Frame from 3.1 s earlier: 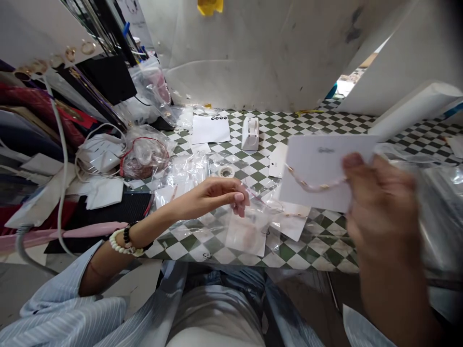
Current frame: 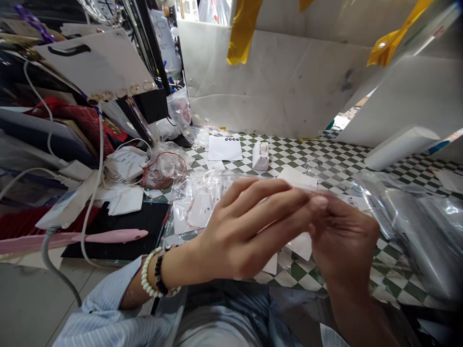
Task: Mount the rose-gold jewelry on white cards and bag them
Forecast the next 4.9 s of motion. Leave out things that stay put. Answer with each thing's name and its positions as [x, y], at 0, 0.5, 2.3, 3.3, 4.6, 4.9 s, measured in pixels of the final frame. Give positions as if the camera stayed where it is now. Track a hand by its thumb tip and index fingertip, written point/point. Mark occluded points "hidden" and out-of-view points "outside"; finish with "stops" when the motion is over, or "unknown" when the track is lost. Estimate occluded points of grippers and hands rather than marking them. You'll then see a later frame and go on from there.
white card with rose-gold bracelet: [269, 261] [268, 265] [267, 278] [255, 253] [247, 242] [248, 241]
small clear bag with recycling logo: [289, 246] [279, 252] [286, 241] [265, 233] [249, 236] [252, 234]
left hand: [290, 222]/[309, 206] [330, 221]/[352, 214] [260, 238]/[263, 240] [260, 234]/[259, 236] [239, 206]/[253, 195] [247, 199]/[242, 201]
right hand: [291, 202]/[289, 195] [307, 223]/[301, 233] [344, 203]/[336, 199] [284, 188]/[277, 184] [283, 251]/[262, 234] [293, 233]/[276, 221]

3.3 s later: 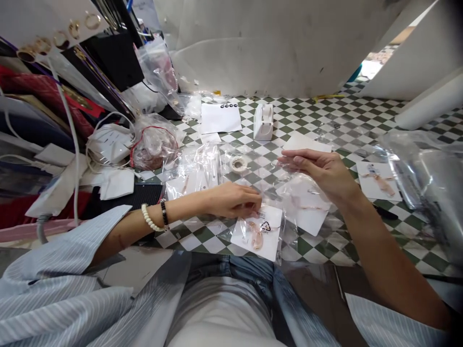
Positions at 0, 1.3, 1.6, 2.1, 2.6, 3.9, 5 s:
white card with rose-gold bracelet: [258, 231] [246, 221] [246, 221] stops
small clear bag with recycling logo: [269, 210] [248, 215] [251, 213] [254, 204] [254, 203] [250, 214] [251, 215]
left hand: [263, 212]/[262, 213] [236, 181]/[252, 166] [243, 171]/[239, 176] [243, 181]/[245, 180] [244, 170]/[244, 143] [216, 225]/[219, 230] [217, 227]/[224, 232]
right hand: [292, 157]/[283, 152] [289, 229]/[262, 213] [302, 209]/[280, 197] [292, 172]/[279, 160] [292, 174]/[278, 162] [274, 259]/[257, 244] [277, 265]/[258, 247]

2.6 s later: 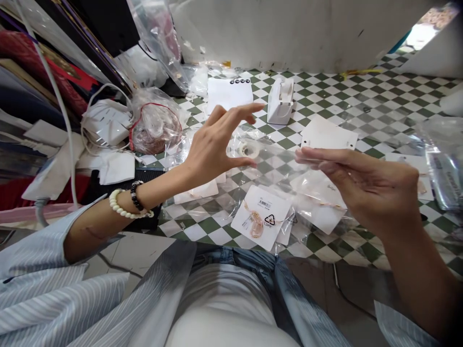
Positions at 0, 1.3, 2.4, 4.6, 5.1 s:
white card with rose-gold bracelet: [261, 217] [259, 213] [260, 213] [263, 217] [241, 209]
small clear bag with recycling logo: [269, 198] [260, 207] [261, 208] [264, 213] [235, 210]
left hand: [259, 159]/[261, 125] [224, 219]/[226, 223] [224, 220]/[231, 225] [281, 264]/[292, 209] [214, 205]/[217, 197]
right hand: [321, 166]/[305, 150] [286, 257]/[267, 241] [289, 264]/[268, 243] unknown

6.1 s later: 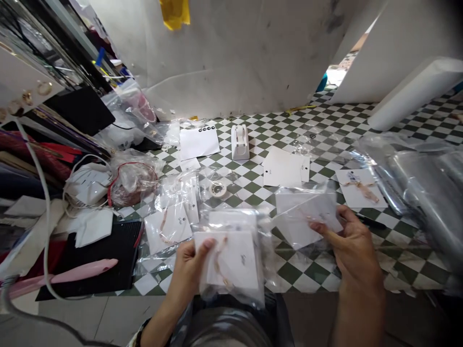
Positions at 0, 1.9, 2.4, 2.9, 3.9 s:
white card with rose-gold bracelet: [230, 260] [304, 245] stops
small clear bag with recycling logo: [230, 260] [304, 247] stops
bagged bracelet card: [307, 218] [335, 210] stops
large clear bag with warning text: hidden [197, 225] [190, 245] [191, 240] [200, 244]
stack of bagged jewelry cards: hidden hidden [263, 250] [248, 255] [231, 239]
left hand: [212, 236]/[214, 254] [209, 266]/[216, 263] [205, 293]/[191, 311] [197, 292]/[193, 300] [202, 304]/[203, 310]

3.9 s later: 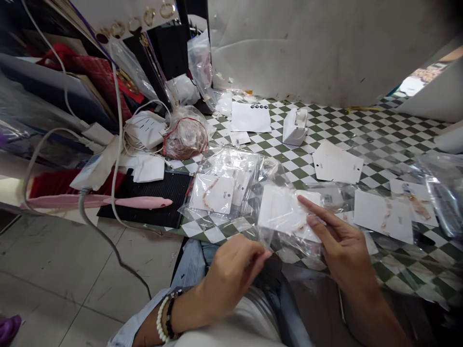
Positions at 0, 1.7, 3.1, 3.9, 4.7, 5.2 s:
large clear bag with warning text: [264, 207] [233, 212] [263, 219] [276, 176] [336, 216] [282, 201]
stack of bagged jewelry cards: [291, 212] hidden hidden [274, 239] [341, 275] [292, 238]
pile of bagged bracelet cards: [219, 186] [219, 186] hidden hidden hidden [241, 208]
left hand: [265, 256]/[266, 261] [227, 250]/[232, 220] unknown

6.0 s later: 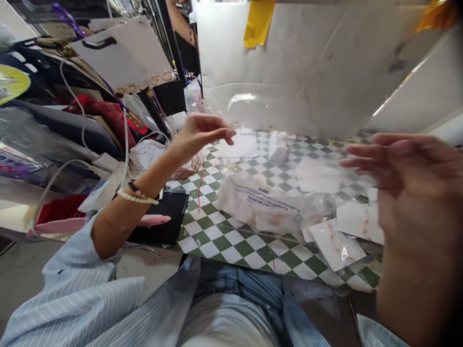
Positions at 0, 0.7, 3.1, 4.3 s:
large clear bag with warning text: [275, 188] [252, 232] [247, 229] [242, 225]
stack of bagged jewelry cards: [271, 214] [258, 284] [255, 237] [255, 232]
pile of bagged bracelet cards: [237, 200] [212, 268] [221, 231] [224, 229]
left hand: [240, 132]/[233, 138] [205, 150]/[201, 153] [188, 229]/[192, 231] [204, 235]/[218, 217]

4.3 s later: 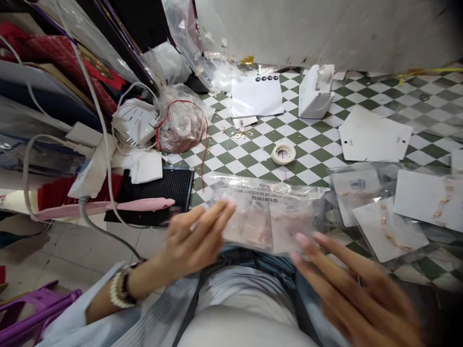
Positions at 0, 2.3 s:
large clear bag with warning text: [266, 214] [278, 176]
stack of bagged jewelry cards: [286, 225] [297, 224]
pile of bagged bracelet cards: [242, 218] [271, 145]
right hand: [317, 278]/[298, 247] [320, 253]/[302, 219]

